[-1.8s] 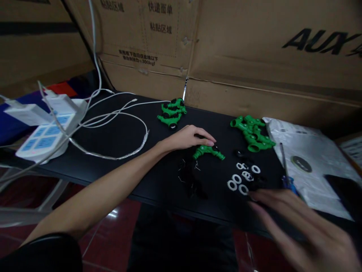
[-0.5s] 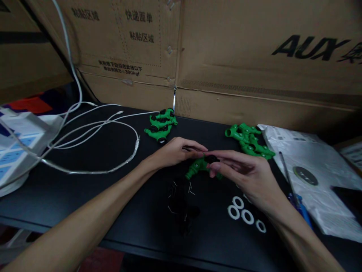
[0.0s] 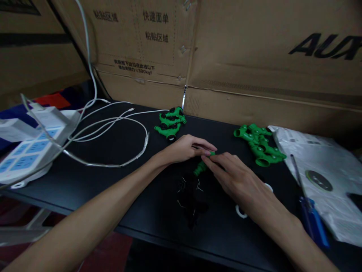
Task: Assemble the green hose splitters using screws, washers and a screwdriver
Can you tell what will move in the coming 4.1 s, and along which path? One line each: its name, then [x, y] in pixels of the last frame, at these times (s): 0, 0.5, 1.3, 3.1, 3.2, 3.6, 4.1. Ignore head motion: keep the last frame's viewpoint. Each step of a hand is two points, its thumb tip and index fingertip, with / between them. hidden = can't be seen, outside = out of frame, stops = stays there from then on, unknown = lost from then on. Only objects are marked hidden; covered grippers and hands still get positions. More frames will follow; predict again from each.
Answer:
green Y-shaped hose splitter: [204, 164] [202, 166] [207, 162] [215, 164] [214, 164] [213, 167] [214, 167]
left hand: [209, 154]/[217, 150] [209, 155]/[216, 152] [210, 154]/[215, 151] [220, 150]/[223, 152] [218, 149]/[223, 151] [205, 164]/[220, 155] [209, 174]/[218, 162]
right hand: [217, 171]/[200, 158] [211, 168]/[197, 162] [213, 174]/[204, 165] unknown

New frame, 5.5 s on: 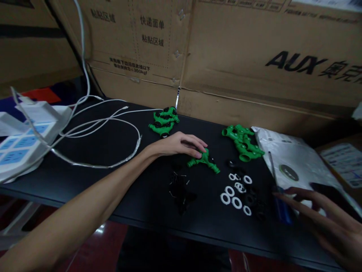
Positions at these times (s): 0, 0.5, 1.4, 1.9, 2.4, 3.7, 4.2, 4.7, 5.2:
blue-handled screwdriver: [278, 190] [275, 174] [267, 109] [261, 110] [261, 111] [245, 81] [256, 81] [258, 76] [251, 77]
left hand: [199, 158]/[206, 153] [200, 160]/[206, 156] [200, 159]/[204, 154] [200, 159]/[204, 155] [200, 159]/[204, 155] [203, 167]/[211, 147] [204, 169]/[210, 148] [203, 169]/[207, 152] [204, 168]/[211, 149]

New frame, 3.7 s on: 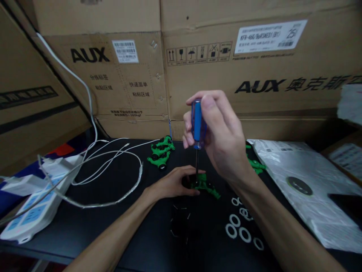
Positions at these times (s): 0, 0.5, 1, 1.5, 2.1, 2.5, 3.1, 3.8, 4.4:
blue-handled screwdriver: [197, 140] [201, 144] [198, 144] [197, 143] [197, 142] [198, 139] [197, 144] [204, 140] [207, 143]
right hand: [201, 98]/[194, 105] [194, 107]/[205, 106] [201, 98]/[196, 114] [196, 106]/[195, 113] [186, 104]/[198, 115] [201, 86]/[195, 113] [190, 99]/[204, 114] [194, 90]/[212, 112] [194, 87]/[197, 114]

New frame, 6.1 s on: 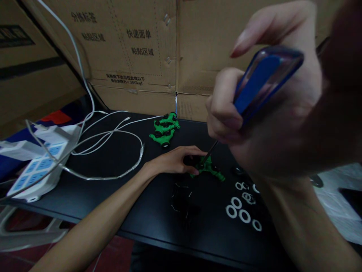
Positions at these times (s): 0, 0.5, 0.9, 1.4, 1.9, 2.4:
blue-handled screwdriver: hidden [238, 106] [240, 112] [228, 116] hidden [246, 103]

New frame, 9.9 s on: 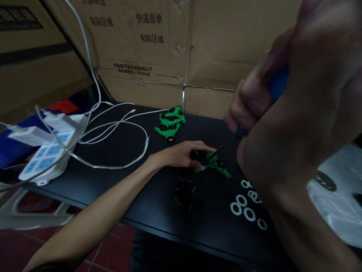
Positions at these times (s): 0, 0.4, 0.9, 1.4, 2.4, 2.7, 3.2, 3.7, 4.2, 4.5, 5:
green Y-shaped hose splitter: [214, 163] [213, 162] [214, 163] [213, 163] [214, 163] [213, 162] [215, 163] [244, 159] [280, 148] [283, 148] [273, 145]
blue-handled screwdriver: hidden hidden hidden [253, 116] outside [341, 213] [344, 213] stops
left hand: [205, 170]/[218, 152] [205, 171]/[219, 152] [204, 171]/[219, 152] [204, 170]/[218, 152] [207, 171]/[220, 152] [207, 170]/[219, 152] [212, 170]/[220, 151] [224, 152]/[226, 150] [257, 197]/[258, 188] [264, 205]/[265, 198] [281, 218]/[276, 210]

